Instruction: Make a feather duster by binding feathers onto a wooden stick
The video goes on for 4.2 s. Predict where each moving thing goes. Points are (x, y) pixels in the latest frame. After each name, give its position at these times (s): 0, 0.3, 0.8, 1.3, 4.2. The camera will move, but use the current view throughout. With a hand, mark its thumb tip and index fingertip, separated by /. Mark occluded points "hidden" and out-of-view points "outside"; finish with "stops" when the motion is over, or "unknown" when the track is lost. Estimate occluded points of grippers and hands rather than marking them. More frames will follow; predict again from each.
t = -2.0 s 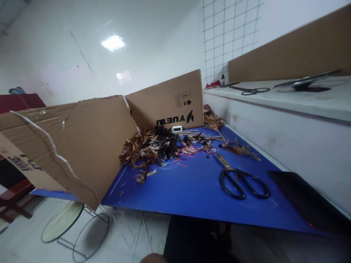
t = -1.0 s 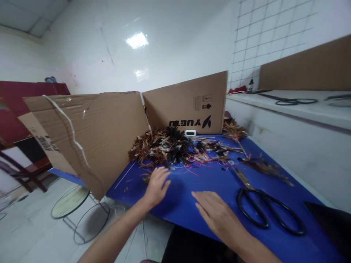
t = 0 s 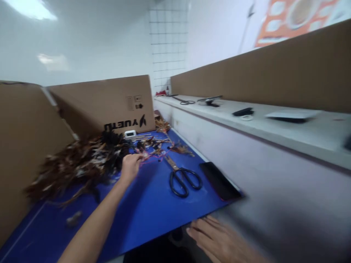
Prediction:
black drink bottle: hidden outside outside hidden (289, 261)
left hand: (140, 160)/(143, 159) (141, 160)/(141, 159) (137, 159)/(139, 156) (222, 188)/(208, 155) outside/(248, 231)
right hand: (202, 239)/(188, 235) (293, 199)/(285, 184) outside unknown

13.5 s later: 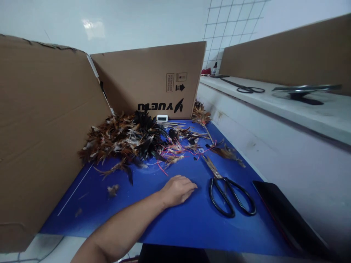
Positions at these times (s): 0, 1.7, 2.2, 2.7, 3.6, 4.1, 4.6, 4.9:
left hand: (194, 191)/(198, 189) (177, 167)/(177, 159) (171, 162)/(174, 162) (166, 156)/(169, 153) (164, 154)/(165, 151) (154, 152)/(157, 151) (156, 154)/(158, 152) (158, 154)/(160, 152)

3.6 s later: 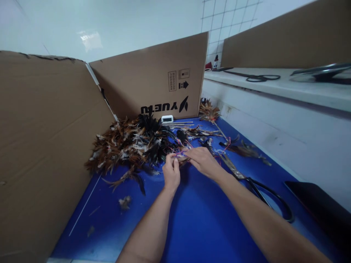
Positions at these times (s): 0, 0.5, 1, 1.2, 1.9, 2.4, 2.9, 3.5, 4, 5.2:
light brown feather tuft: hidden (198, 139) (202, 137) (202, 137) (237, 126) (243, 138) (240, 144) (236, 144) (249, 145) (241, 149)
broad black feather: (182, 136) (182, 136) (182, 136) (182, 136) (182, 136) hidden hidden (203, 112) (234, 136) (232, 139)
left hand: (176, 159)/(176, 155) (165, 157)/(168, 156) (167, 159)/(169, 156) (169, 159)/(171, 157) (190, 145)/(191, 145) (190, 142)/(186, 142) unknown
right hand: (191, 159)/(183, 153) (198, 148)/(196, 153) (201, 146)/(203, 152) (199, 146)/(202, 151) (230, 136)/(230, 144) (236, 146)/(237, 153) (236, 146)/(231, 147) (229, 149)/(224, 147) (226, 151)/(229, 158) (222, 152)/(227, 159)

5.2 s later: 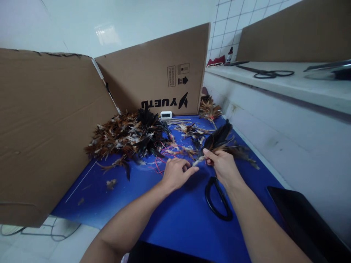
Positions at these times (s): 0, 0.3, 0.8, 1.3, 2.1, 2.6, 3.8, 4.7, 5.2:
light brown feather tuft: (221, 148) (224, 148) (224, 148) (212, 150) (212, 150) (205, 149) (182, 147) (183, 151) (162, 150)
broad black feather: (217, 138) (220, 138) (221, 138) (210, 142) (208, 144) (187, 143) hidden hidden hidden
long brown feather: (234, 151) (234, 151) (234, 151) (234, 151) (234, 151) (234, 151) (214, 139) (191, 148) (165, 146)
left hand: (192, 166)/(192, 169) (193, 170)/(193, 176) (196, 172)/(193, 177) (191, 170)/(194, 175) (185, 160)/(189, 165) (186, 160)/(187, 164) (181, 155)/(182, 161) (186, 160)/(186, 167) (164, 159)/(168, 165)
right hand: (202, 149)/(208, 156) (204, 148)/(210, 156) (204, 149)/(211, 156) (195, 153)/(201, 159) (197, 153)/(201, 161) (196, 153)/(197, 159) (217, 152)/(219, 152) (183, 158)/(188, 158) (181, 134)/(182, 134)

